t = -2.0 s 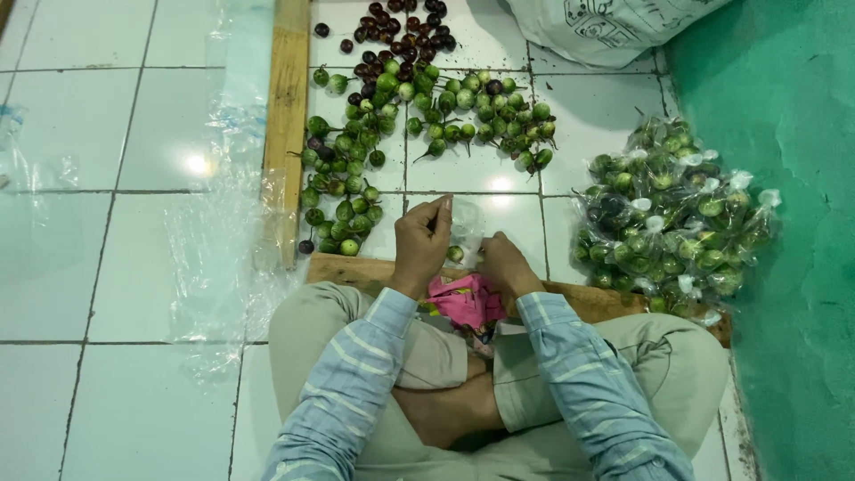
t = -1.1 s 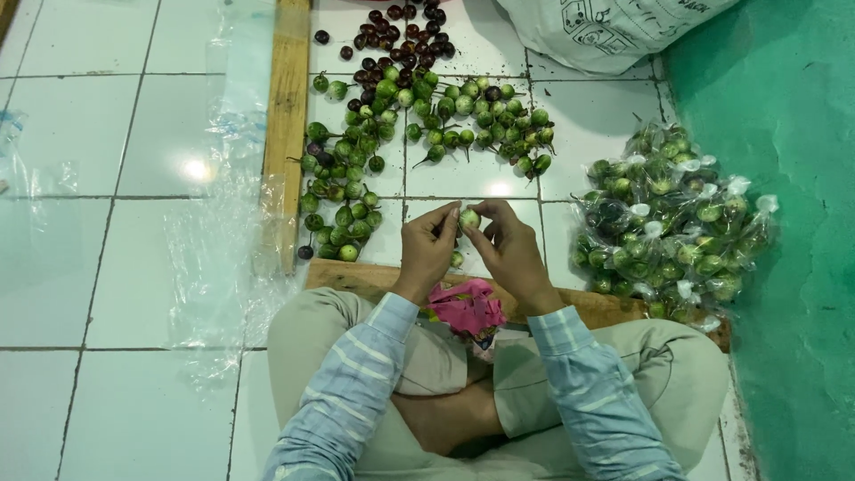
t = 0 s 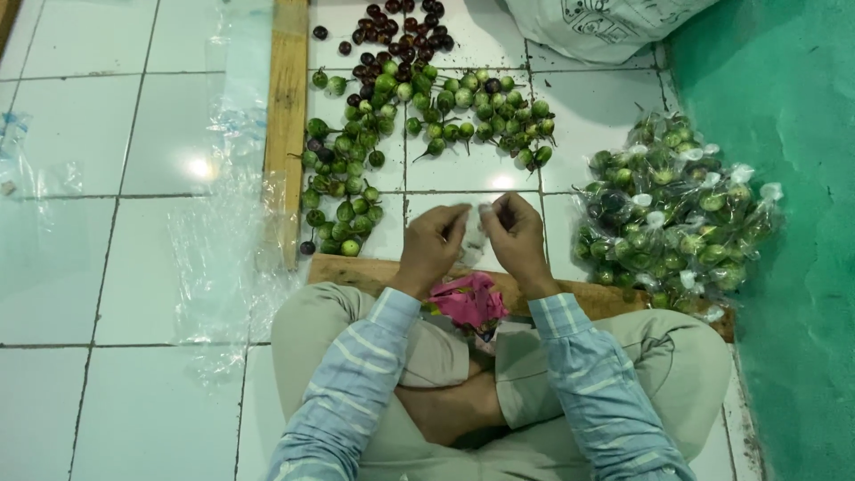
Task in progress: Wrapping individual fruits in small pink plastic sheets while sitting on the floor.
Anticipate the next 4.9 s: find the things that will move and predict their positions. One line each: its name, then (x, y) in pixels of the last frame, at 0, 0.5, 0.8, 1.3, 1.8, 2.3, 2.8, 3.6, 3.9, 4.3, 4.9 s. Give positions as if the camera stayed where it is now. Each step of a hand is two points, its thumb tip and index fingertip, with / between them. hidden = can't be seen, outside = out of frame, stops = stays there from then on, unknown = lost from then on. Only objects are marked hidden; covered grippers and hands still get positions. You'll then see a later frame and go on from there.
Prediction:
small clear plastic bag: (473, 232) (448, 218) (440, 214) (449, 225) (451, 225) (457, 228) (461, 229) (460, 222) (456, 222) (451, 226) (475, 229)
small round green eggplant: (453, 252) (452, 252) (473, 226) (460, 209) (450, 219) (465, 212) (462, 224) hidden hidden hidden hidden
left hand: (467, 216)/(471, 207) (438, 197)/(442, 204) (424, 192)/(432, 193) (446, 202)/(453, 194) (445, 204)/(455, 200) (459, 214)/(469, 203) (458, 219)/(470, 212) (440, 212)/(449, 202) (439, 212)/(449, 194) (440, 213)/(449, 190) (475, 254)/(484, 252)
right hand: (483, 210)/(488, 217) (448, 262)/(453, 249) (462, 234)/(471, 215) (451, 222)/(464, 201) (446, 229)/(446, 214) (459, 225)/(471, 202) (457, 235)/(462, 222) (477, 211)/(474, 195) (461, 229)/(467, 190) (457, 239)/(462, 234) (482, 220)/(500, 225)

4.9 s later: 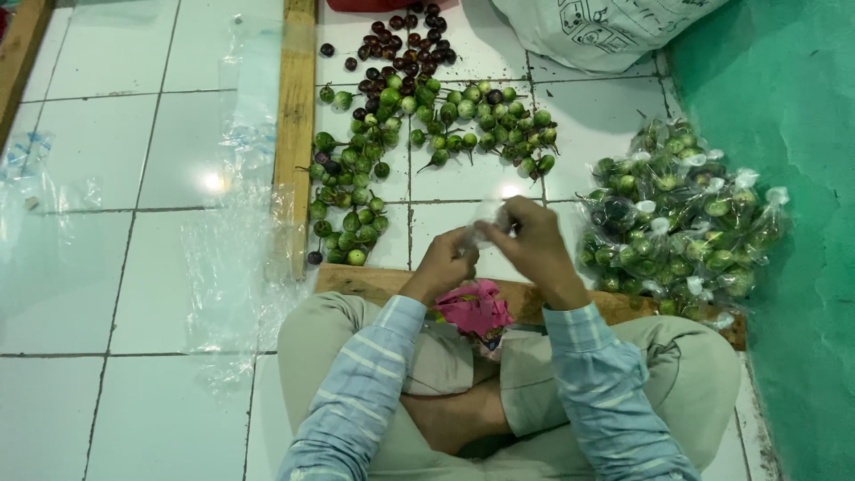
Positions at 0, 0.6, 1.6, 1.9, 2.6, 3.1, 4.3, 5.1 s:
small clear plastic bag: (477, 235) (467, 264) (530, 238) (483, 278) (484, 272) (487, 268) (481, 264) (464, 273)
left hand: (478, 260)/(486, 258) (463, 259)/(475, 265) (502, 250)/(510, 236) (485, 272)/(491, 272) (474, 265)/(474, 256) (474, 259)/(474, 260) (475, 256)/(477, 253) (453, 251)/(454, 258)
right hand: (484, 225)/(501, 231) (473, 283)/(465, 235) (510, 269)/(499, 258) (495, 259)/(486, 260) (481, 273)/(469, 252) (484, 266)/(496, 250) (487, 262)/(484, 265) (475, 296)/(467, 257)

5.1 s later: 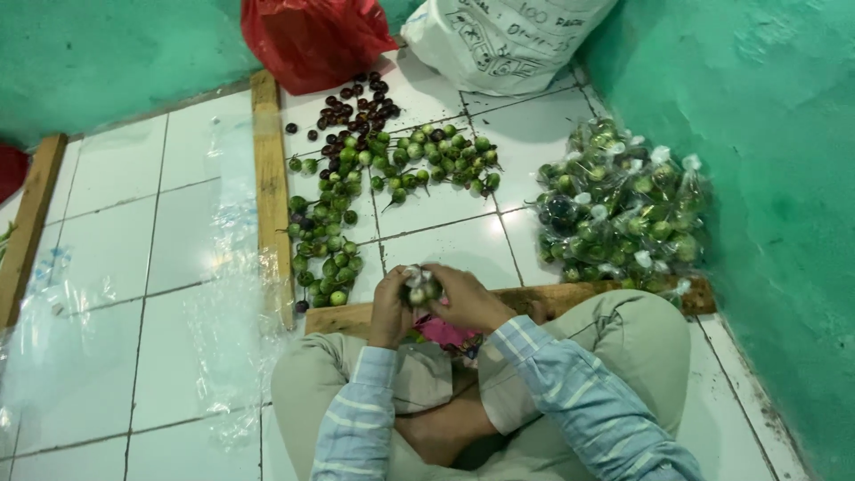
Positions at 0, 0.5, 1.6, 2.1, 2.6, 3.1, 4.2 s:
small clear plastic bag: (421, 286) (455, 252) hidden hidden hidden hidden hidden
pink and yellow cloth: (446, 331) (446, 331) (446, 331) (446, 331) (437, 322) (414, 331) (415, 332)
left hand: (410, 269)/(413, 275) (456, 272)/(444, 243) (623, 225)/(618, 204) (551, 230)/(546, 215) (437, 323)/(440, 309) (371, 294)/(369, 292) (329, 238)/(319, 239)
right hand: (430, 303)/(418, 271) (458, 267)/(461, 249) (568, 200)/(595, 179) (538, 212)/(559, 192) (440, 320)/(443, 293) (409, 344)/(421, 302) (399, 301)/(425, 281)

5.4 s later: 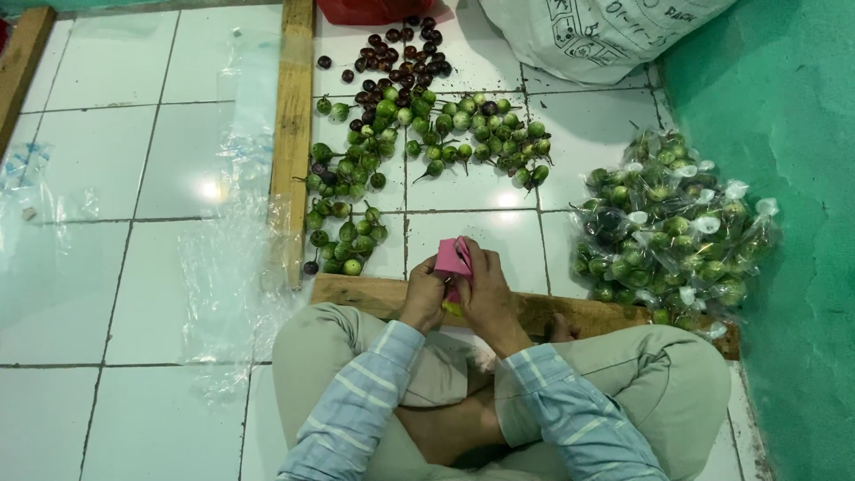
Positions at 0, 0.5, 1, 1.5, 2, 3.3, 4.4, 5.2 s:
pink and yellow cloth: (453, 263) (499, 253) (470, 259) (453, 258) (481, 255) (462, 267) (479, 264) (462, 271)
small round green eggplant: hidden (463, 250) (471, 269) (454, 268) (465, 250) hidden (458, 269) (457, 272)
left hand: (453, 259)/(458, 254) (451, 245)/(452, 250) (469, 263)/(468, 263) (451, 252)/(452, 259) (451, 247)/(451, 237) (458, 257)/(459, 258) (461, 254)/(466, 253) (460, 256)/(458, 257)
right hand: (462, 273)/(466, 236) (515, 245)/(509, 232) (481, 257)/(475, 268) (454, 297)/(458, 263) (484, 255)/(476, 253) (463, 279)/(461, 257) (467, 289)/(469, 253) (469, 295)/(460, 248)

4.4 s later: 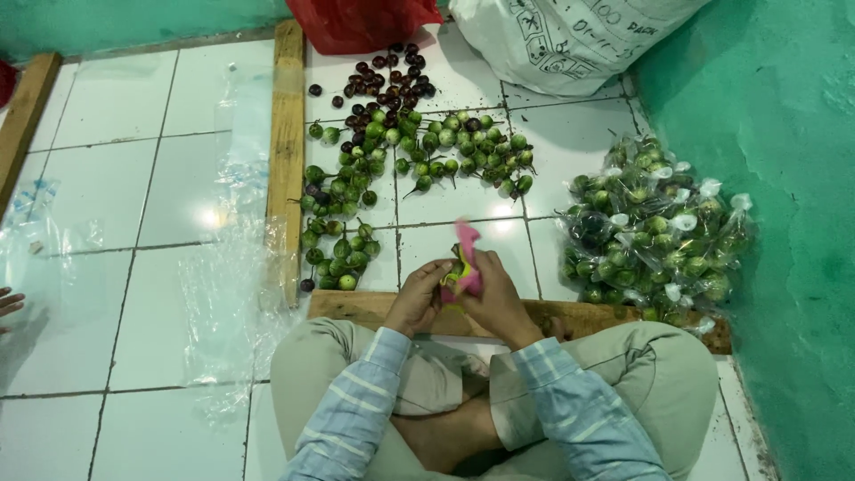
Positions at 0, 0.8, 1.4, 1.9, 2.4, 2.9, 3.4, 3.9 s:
left hand: (454, 261)/(459, 259) (453, 263)/(452, 264) (447, 263)/(449, 254) (455, 270)/(453, 264) (476, 293)/(469, 275) (452, 279)/(456, 276) (451, 274)/(451, 267) (465, 288)/(467, 266)
right hand: (461, 294)/(461, 259) (463, 300)/(452, 254) (464, 293)/(465, 243) (462, 295)/(454, 267) (463, 277)/(461, 265) (452, 298)/(454, 261) (451, 283)/(453, 262) (473, 279)/(469, 268)

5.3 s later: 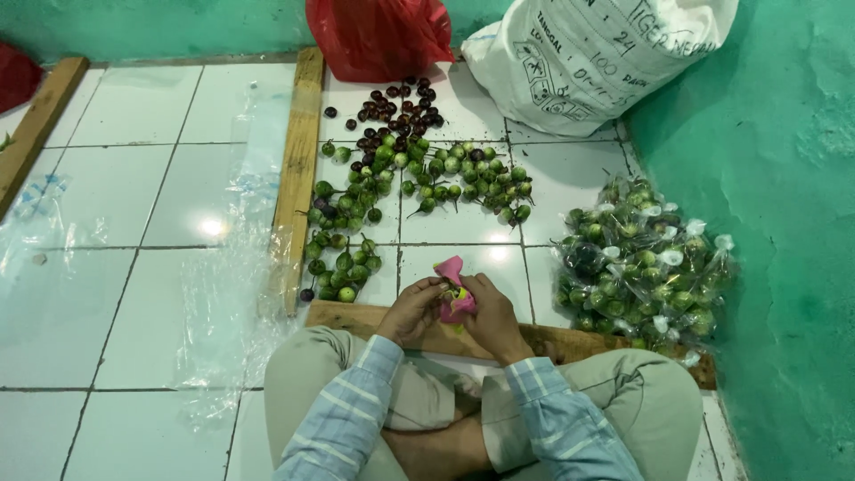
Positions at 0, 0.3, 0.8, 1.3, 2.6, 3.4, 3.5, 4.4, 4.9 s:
pink and yellow cloth: (456, 290) (460, 288) (481, 273) (450, 286) (448, 347) (450, 289) (450, 278) (477, 284) (478, 274)
left hand: (448, 287)/(449, 281) (458, 304)/(455, 272) (453, 291)/(455, 284) (452, 294)/(452, 292) (462, 295)/(459, 291) (421, 281)/(422, 282) (440, 287)/(443, 289) (445, 323)/(443, 326) (443, 316)/(437, 320)
right hand: (456, 308)/(456, 287) (462, 305)/(456, 282) (471, 277)/(480, 264) (457, 313)/(453, 284) (454, 303)/(456, 293) (470, 285)/(466, 279) (464, 294)/(464, 267) (490, 269)/(491, 281) (509, 264)/(499, 274)

